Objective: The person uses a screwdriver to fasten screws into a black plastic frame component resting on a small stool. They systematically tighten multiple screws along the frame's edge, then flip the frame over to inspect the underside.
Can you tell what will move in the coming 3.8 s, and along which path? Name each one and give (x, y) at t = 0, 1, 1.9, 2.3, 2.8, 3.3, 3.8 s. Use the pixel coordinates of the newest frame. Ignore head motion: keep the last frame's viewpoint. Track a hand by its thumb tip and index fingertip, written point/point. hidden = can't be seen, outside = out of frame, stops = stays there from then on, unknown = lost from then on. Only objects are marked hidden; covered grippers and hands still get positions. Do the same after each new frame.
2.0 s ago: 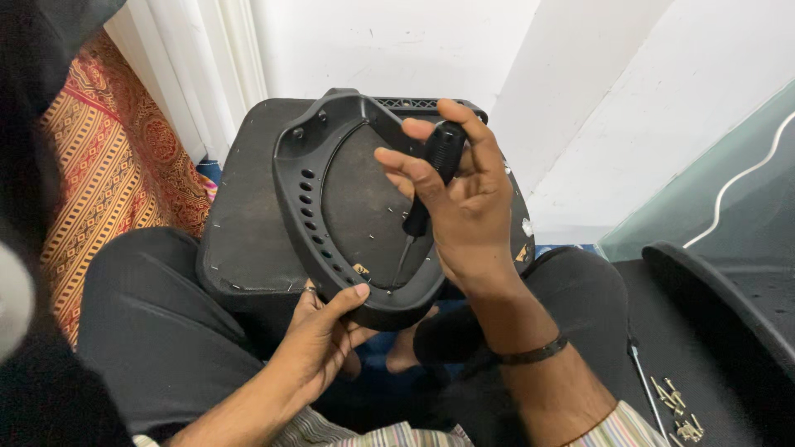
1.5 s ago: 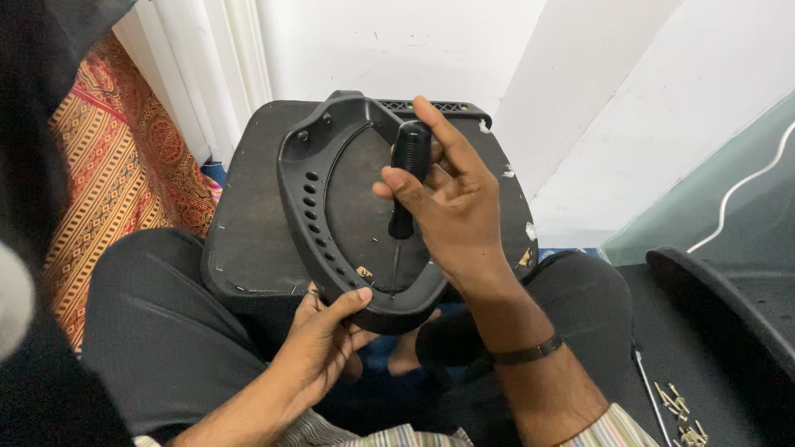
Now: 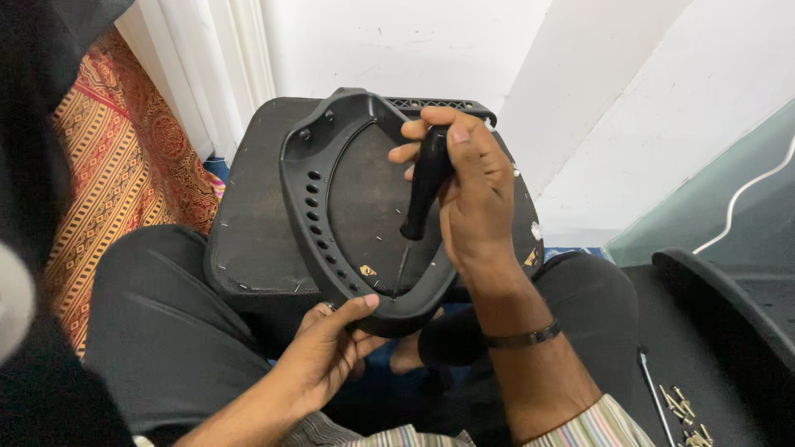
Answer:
black plastic armrest frame: (307, 223) (307, 226) (309, 227) (307, 227) (308, 228) (310, 225) (305, 200)
black-handled screwdriver: (419, 211) (411, 208) (415, 215) (408, 216) (412, 215) (460, 166) (499, 150)
left hand: (369, 298)/(384, 307) (370, 301)/(382, 310) (372, 299)/(387, 310) (372, 301)/(389, 311) (372, 303)/(386, 309) (376, 299)/(380, 326) (415, 244)/(406, 212)
right hand: (445, 133)/(422, 119) (419, 130)/(412, 113) (428, 141)/(423, 116) (425, 148)/(419, 121) (426, 146)/(426, 108) (483, 109)/(508, 62) (557, 94)/(585, 62)

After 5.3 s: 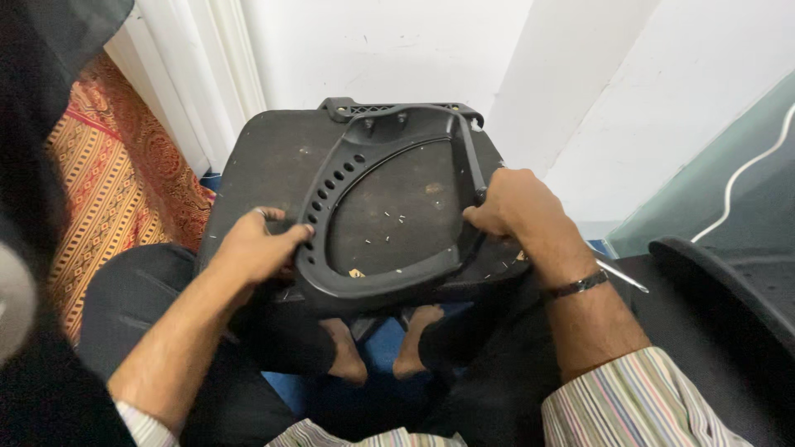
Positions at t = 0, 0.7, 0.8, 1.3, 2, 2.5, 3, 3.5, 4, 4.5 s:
black plastic armrest frame: (323, 192) (312, 181) (311, 185) (311, 183) (309, 184) (309, 183) (312, 183) (312, 180) (338, 263) (338, 263)
black-handled screwdriver: (609, 269) (450, 167) (443, 169) (434, 175) (392, 185) (401, 187) (399, 185) (401, 178) (386, 197) (388, 183)
left hand: (308, 229)/(282, 221) (321, 251)/(298, 251) (328, 247)/(327, 253) (353, 259)/(327, 256) (352, 262)/(328, 259) (353, 262)/(327, 260) (354, 262)/(329, 258) (322, 259)/(309, 289) (393, 181)/(390, 156) (398, 197)/(390, 181)
right hand: (472, 215)/(499, 208) (464, 99)/(474, 85) (466, 99)/(480, 95) (445, 119)/(473, 95) (390, 153)/(406, 95) (398, 154)/(413, 102) (405, 136)/(412, 98) (410, 135)/(416, 96) (393, 146)/(395, 114) (387, 145)/(389, 110)

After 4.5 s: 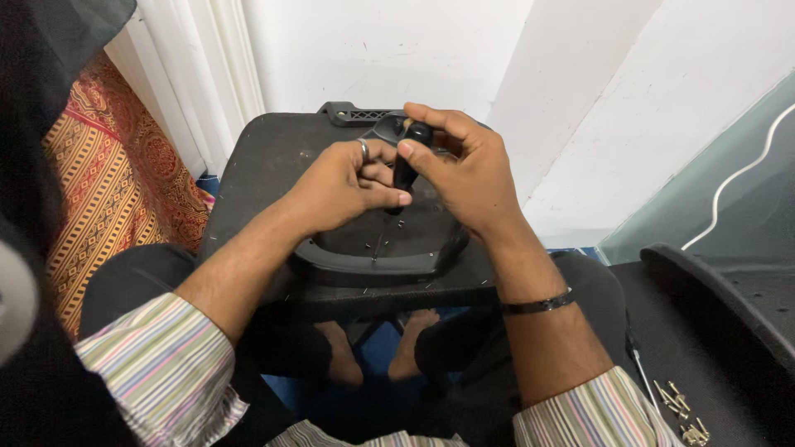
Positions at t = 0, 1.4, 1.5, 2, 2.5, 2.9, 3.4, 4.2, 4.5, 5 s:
black plastic armrest frame: (348, 263) (348, 263) (348, 263) (348, 263) (348, 263) (348, 263) (348, 263) (348, 263) (348, 263) (333, 182)
black-handled screwdriver: (400, 186) (391, 191) (391, 187) (404, 176) (450, 162) (470, 165) (428, 226) (443, 292) (467, 280) (474, 232)
left hand: (408, 201)/(400, 185) (405, 214)/(395, 195) (406, 214)/(399, 196) (392, 211)/(392, 188) (371, 254)/(367, 253) (378, 239)/(376, 250) (371, 259)/(377, 247) (381, 235)/(389, 228) (383, 229)/(385, 222) (423, 268)/(412, 300)
right hand: (401, 149)/(403, 116) (404, 147)/(407, 105) (404, 146)/(405, 101) (426, 132)/(423, 86) (480, 113)/(483, 64) (500, 113)/(504, 65) (407, 226)/(401, 231) (386, 221)/(390, 230) (406, 204)/(414, 213) (465, 266)/(462, 237)

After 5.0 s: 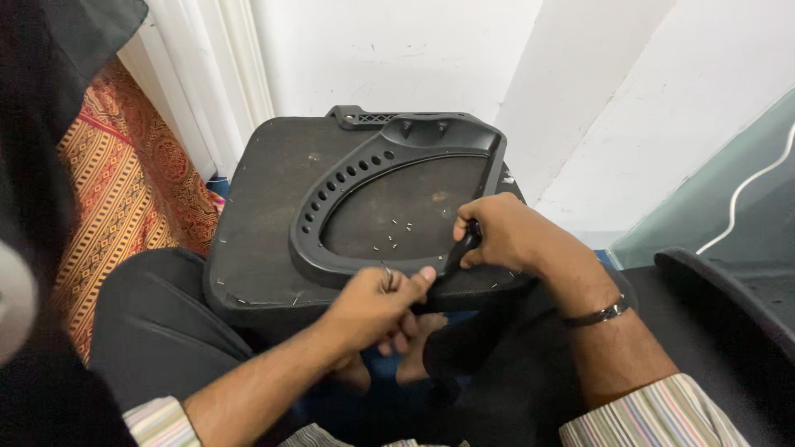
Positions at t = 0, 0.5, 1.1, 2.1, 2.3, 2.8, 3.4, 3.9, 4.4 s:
black plastic armrest frame: (330, 184) (362, 167) (356, 154) (343, 149) stops
black-handled screwdriver: (472, 232) (439, 258) (457, 282) (425, 194) (419, 196) (422, 196) (426, 200) (425, 200) (410, 201)
left hand: (422, 268)/(411, 301) (396, 274)/(409, 293) (363, 247)/(379, 262) (361, 260)/(363, 272) (359, 259)/(361, 273) (360, 260)/(358, 275) (360, 263)/(362, 276) stops
right hand: (463, 267)/(461, 238) (431, 276)/(440, 255) (383, 222)/(394, 212) (428, 156)/(448, 122) (424, 161)/(445, 128) (428, 162)/(451, 132) (427, 159)/(462, 132) (422, 162)/(458, 128) (412, 162)/(425, 116)

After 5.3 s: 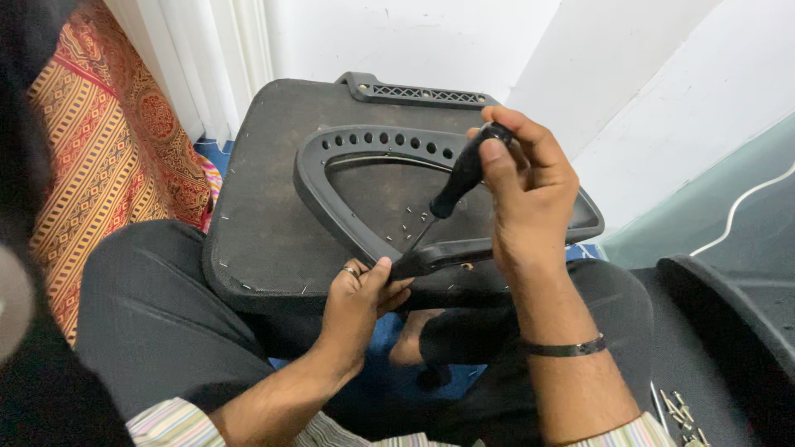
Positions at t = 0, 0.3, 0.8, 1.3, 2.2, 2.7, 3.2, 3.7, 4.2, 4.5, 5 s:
black-handled screwdriver: (451, 195) (446, 199) (453, 196) (447, 193) (447, 193) (457, 194) (449, 190) (479, 175) (470, 180) (519, 136) (539, 207)
left hand: (380, 259)/(386, 271) (381, 259)/(386, 272) (374, 255)/(384, 275) (381, 257)/(383, 275) (383, 257)/(385, 275) (384, 259)/(388, 276) (384, 257)/(381, 277) (396, 263)/(390, 288) (390, 256)/(390, 265) (390, 252)/(393, 260) (393, 255)/(388, 266)
right hand: (488, 142)/(497, 111) (478, 144)/(489, 113) (489, 136)/(496, 110) (484, 135)/(489, 103) (487, 138)/(486, 105) (489, 140)/(498, 103) (475, 146)/(500, 94) (491, 120)/(509, 92) (481, 128)/(486, 79) (471, 133)/(470, 115) (417, 256)/(418, 246)

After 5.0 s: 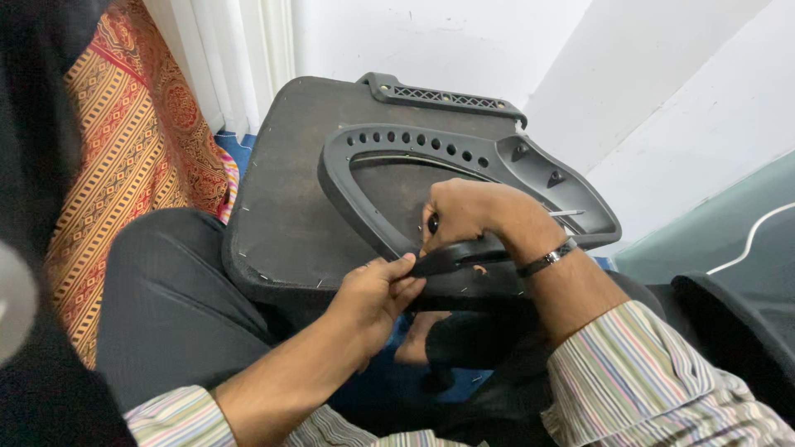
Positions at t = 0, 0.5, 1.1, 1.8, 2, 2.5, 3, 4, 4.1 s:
black-handled screwdriver: (554, 214) (551, 223) (546, 220) (430, 226) (428, 226) (550, 224) (451, 214) (427, 203) (415, 219)
right hand: (430, 256)/(432, 246) (429, 256)/(442, 241) (428, 257)/(438, 238) (428, 255)/(441, 247) (427, 257)/(438, 245) (426, 261)/(440, 243) (442, 246)/(443, 245) (420, 230)/(412, 218) (413, 239)/(405, 228)

